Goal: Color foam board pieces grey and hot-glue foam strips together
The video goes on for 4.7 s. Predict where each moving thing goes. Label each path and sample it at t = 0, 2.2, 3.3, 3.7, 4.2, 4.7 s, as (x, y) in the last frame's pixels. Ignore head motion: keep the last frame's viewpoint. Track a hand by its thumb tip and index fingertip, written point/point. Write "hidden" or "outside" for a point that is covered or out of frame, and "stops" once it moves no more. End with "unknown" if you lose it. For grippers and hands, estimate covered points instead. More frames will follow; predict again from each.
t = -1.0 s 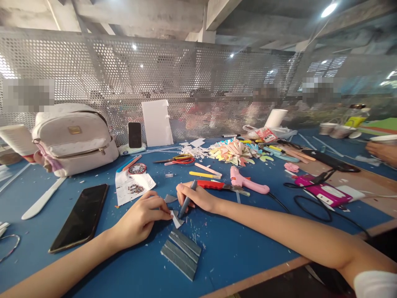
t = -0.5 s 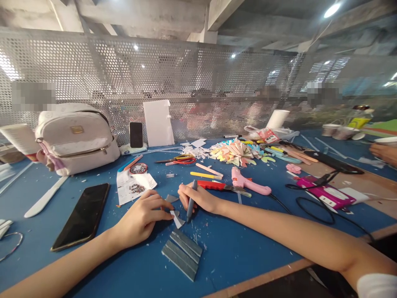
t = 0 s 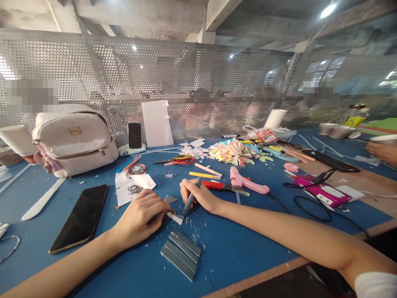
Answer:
grey marker pen: (191, 198) (185, 191) (185, 199) stops
bow-shaped foam board piece: (176, 218) (175, 217) (176, 217) (170, 224) stops
bunch of grey foam strips: (181, 253) (181, 253) (181, 253) (181, 253) (181, 253) (172, 269)
right hand: (181, 179)/(188, 203) (179, 176)/(180, 194) (174, 187)/(179, 205) (175, 185)/(178, 204) stops

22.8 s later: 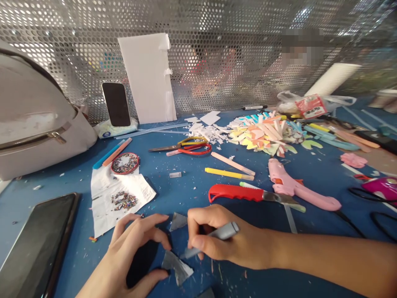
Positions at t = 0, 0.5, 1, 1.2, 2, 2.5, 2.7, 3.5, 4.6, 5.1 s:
grey marker pen: (212, 240) (213, 244) (215, 249) (214, 250) (211, 224) (207, 219) (211, 218) (214, 249) (210, 241) (212, 245)
triangular foam board piece: (179, 221) (179, 221) (179, 221) (179, 221) (179, 236) (184, 239) (180, 251) stops
right hand: (190, 245)/(203, 249) (189, 249)/(200, 254) (190, 261)/(204, 262) (190, 264)/(204, 262) (185, 241)/(186, 237) (188, 228)/(194, 230) (192, 223)/(195, 228) (192, 243)/(206, 258) (196, 235)/(205, 254) (197, 235)/(206, 256)

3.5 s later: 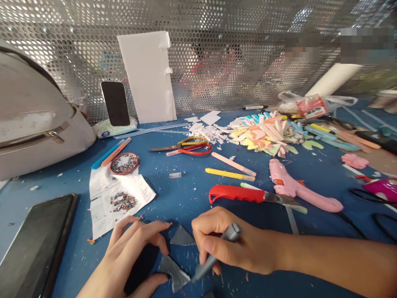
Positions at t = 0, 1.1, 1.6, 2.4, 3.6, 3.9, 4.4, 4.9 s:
grey marker pen: (216, 252) (211, 245) (214, 248) (210, 253) (206, 253) (208, 258) (207, 258) (213, 260)
right hand: (193, 247)/(208, 262) (197, 239)/(206, 257) (198, 239)/(207, 260) (195, 250)/(207, 264) (195, 278)/(200, 270) (198, 285)/(199, 275) (195, 279)/(202, 273) (200, 267)/(209, 268)

